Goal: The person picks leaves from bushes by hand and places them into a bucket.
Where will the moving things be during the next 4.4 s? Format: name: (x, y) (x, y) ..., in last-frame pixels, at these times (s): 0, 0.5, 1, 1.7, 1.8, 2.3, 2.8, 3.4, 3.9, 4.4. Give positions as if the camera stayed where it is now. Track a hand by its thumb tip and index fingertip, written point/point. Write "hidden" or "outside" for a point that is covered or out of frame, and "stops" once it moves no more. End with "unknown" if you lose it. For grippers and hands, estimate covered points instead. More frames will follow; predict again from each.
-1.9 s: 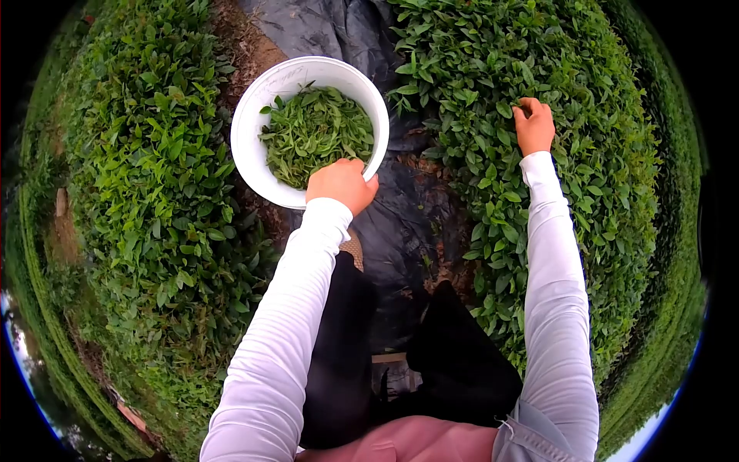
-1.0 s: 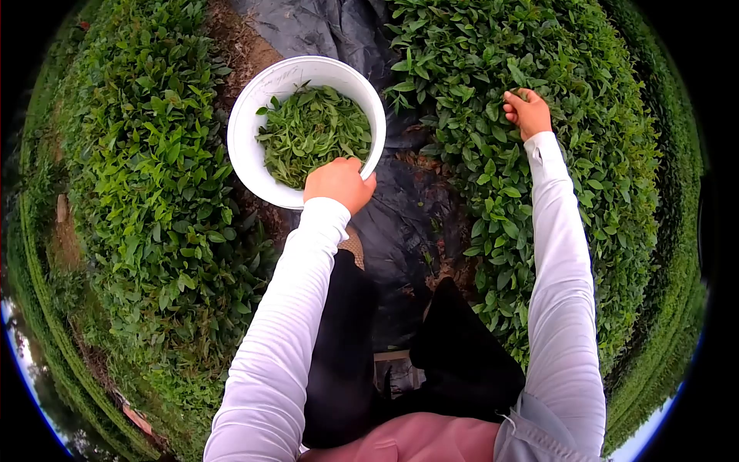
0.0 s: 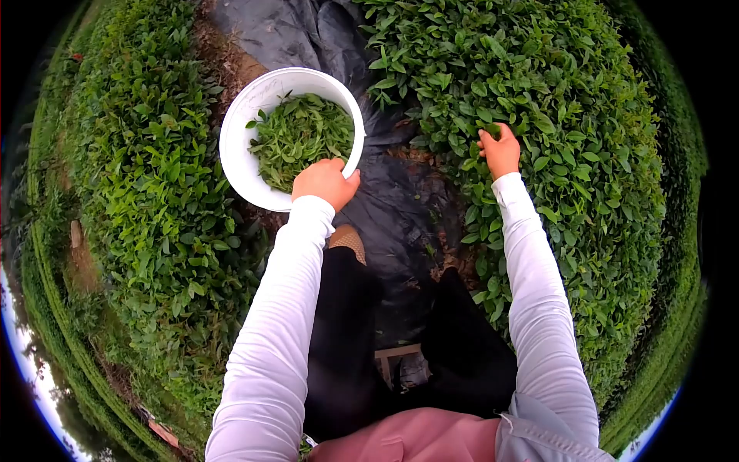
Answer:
bunch of green tea leaves: (493, 132) (536, 106) (537, 161) (516, 134) (511, 151) (550, 150) (519, 137) (559, 155) (532, 169) (552, 126)
right hand: (479, 129)/(483, 129) (531, 97)/(531, 89) (531, 164)/(531, 157) (505, 132)/(512, 130) (499, 151)/(500, 148) (540, 140)/(545, 133) (513, 133)/(508, 131) (546, 143)/(553, 142) (517, 161)/(518, 159) (545, 113)/(542, 116)

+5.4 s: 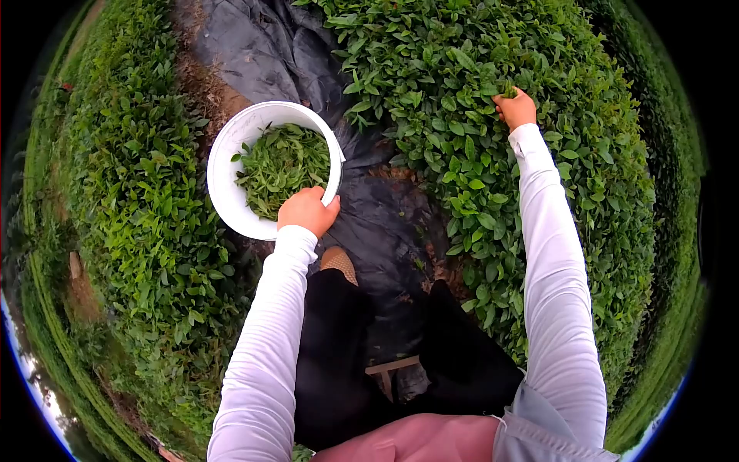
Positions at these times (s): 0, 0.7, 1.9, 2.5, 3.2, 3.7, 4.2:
bunch of green tea leaves: (505, 95) (501, 82) (518, 84) (511, 110) (495, 124) (509, 57) (511, 60)
right hand: (494, 95)/(498, 94) (488, 84)/(490, 76) (512, 78)/(510, 75) (500, 101)/(497, 105) (481, 120)/(477, 120) (497, 56)/(499, 57) (497, 52)/(502, 57)

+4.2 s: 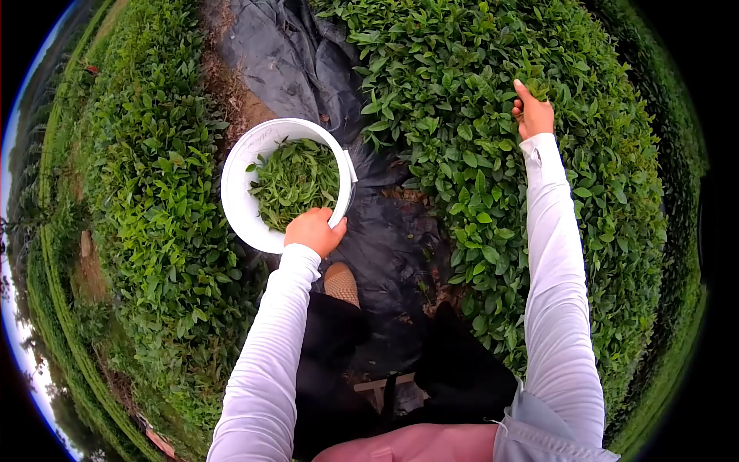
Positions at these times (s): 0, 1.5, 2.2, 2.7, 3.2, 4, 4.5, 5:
bunch of green tea leaves: (531, 92) (517, 84) (552, 92) (547, 153) (553, 93) (574, 120) (580, 155) (570, 110)
right hand: (518, 82)/(522, 88) (513, 88)/(519, 81) (541, 88)/(544, 85) (538, 142)/(534, 144) (539, 95)/(540, 95) (572, 119)/(575, 118) (572, 145)/(569, 143) (561, 112)/(559, 113)

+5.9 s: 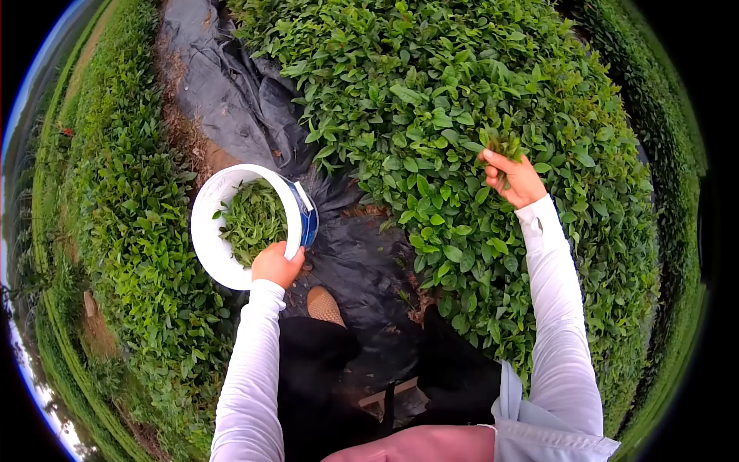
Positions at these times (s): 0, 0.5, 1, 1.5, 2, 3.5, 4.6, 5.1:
bunch of green tea leaves: (502, 148) (539, 104) (553, 111) (551, 110) (538, 86) (560, 143) (579, 189) (591, 200)
right hand: (493, 143)/(492, 142) (531, 107)/(532, 101) (544, 106)/(542, 103) (542, 101)/(540, 103) (529, 86)/(529, 84) (561, 153)/(565, 135) (569, 185)/(567, 185) (582, 192)/(578, 196)

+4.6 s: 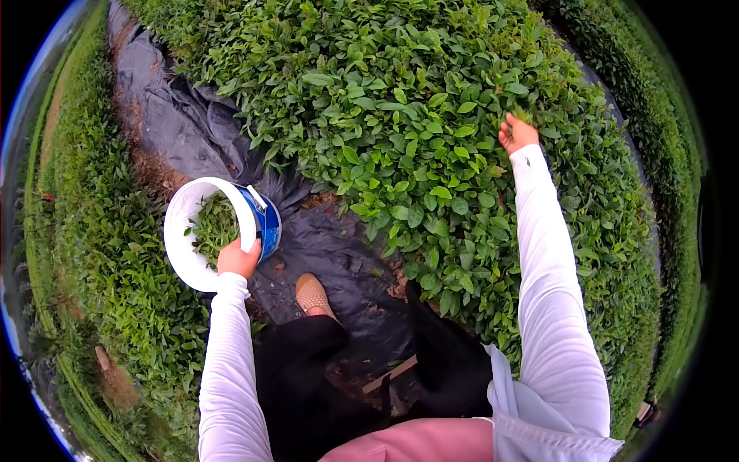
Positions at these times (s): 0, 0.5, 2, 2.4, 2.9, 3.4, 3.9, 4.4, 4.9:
bunch of green tea leaves: (518, 118) (526, 119) (580, 141) (544, 134) (579, 118) (572, 139) (540, 113) (568, 125) (536, 78)
right hand: (506, 117)/(505, 118) (512, 113)/(510, 120) (570, 134)/(570, 130) (538, 135)/(538, 135) (570, 112)/(571, 110) (562, 129)/(559, 129) (532, 117)/(531, 116) (555, 119)/(558, 118) (521, 81)/(523, 83)

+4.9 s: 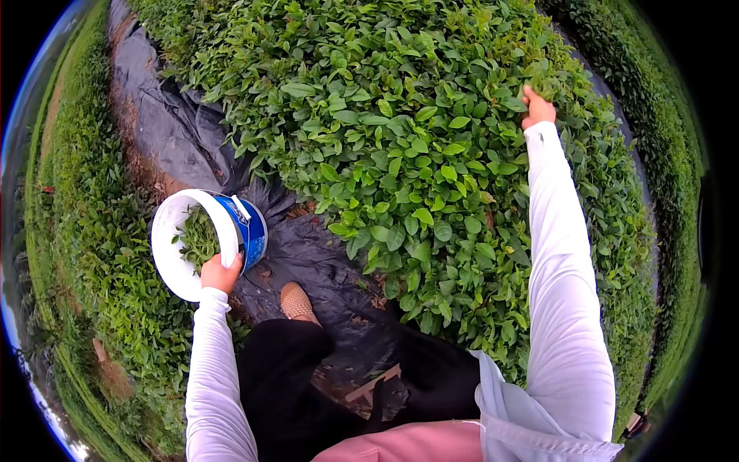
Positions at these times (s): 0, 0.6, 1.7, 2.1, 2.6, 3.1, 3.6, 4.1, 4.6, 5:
bunch of green tea leaves: (539, 90) (567, 154) (541, 82) (582, 156) (579, 102) (550, 215) (610, 135) (564, 164) (156, 220) hidden
right hand: (522, 93)/(525, 94) (556, 149)/(553, 147) (531, 89)/(531, 86) (572, 146)/(570, 149) (565, 101)/(578, 108) (540, 221)/(540, 207) (602, 131)/(603, 132) (546, 171)/(549, 167) (168, 256)/(175, 213) (263, 256)/(266, 250)

